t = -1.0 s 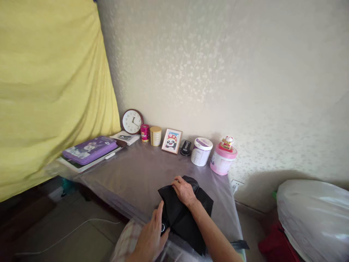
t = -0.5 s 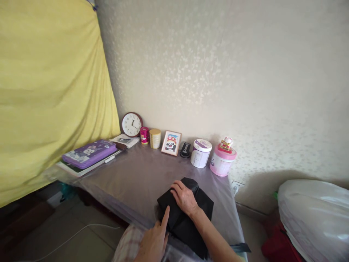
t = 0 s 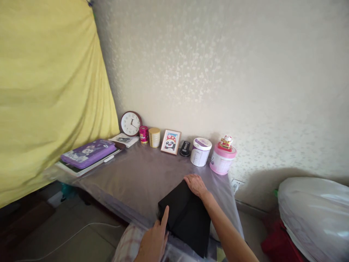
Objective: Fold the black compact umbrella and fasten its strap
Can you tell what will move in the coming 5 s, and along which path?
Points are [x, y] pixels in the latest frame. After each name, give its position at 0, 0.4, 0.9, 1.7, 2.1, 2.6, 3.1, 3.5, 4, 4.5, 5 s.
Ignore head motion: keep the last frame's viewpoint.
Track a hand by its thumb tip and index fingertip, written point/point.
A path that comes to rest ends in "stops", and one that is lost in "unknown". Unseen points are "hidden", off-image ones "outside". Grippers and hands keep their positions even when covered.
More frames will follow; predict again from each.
right hand: [185, 176]/[184, 180] [176, 186]/[177, 190] [216, 223]/[205, 216] [181, 185]/[176, 184] [172, 185]/[170, 187] [171, 187]/[168, 186] [184, 180]/[182, 178] [165, 199]/[166, 202] [205, 194]/[200, 192] [211, 226]/[201, 220] [204, 212]/[196, 209]

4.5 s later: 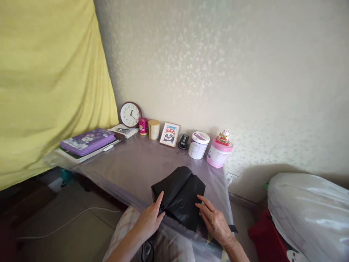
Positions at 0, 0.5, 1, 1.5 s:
right hand: [204, 210]/[195, 205] [198, 198]/[191, 196] [169, 175]/[165, 174] [166, 178]/[165, 180]

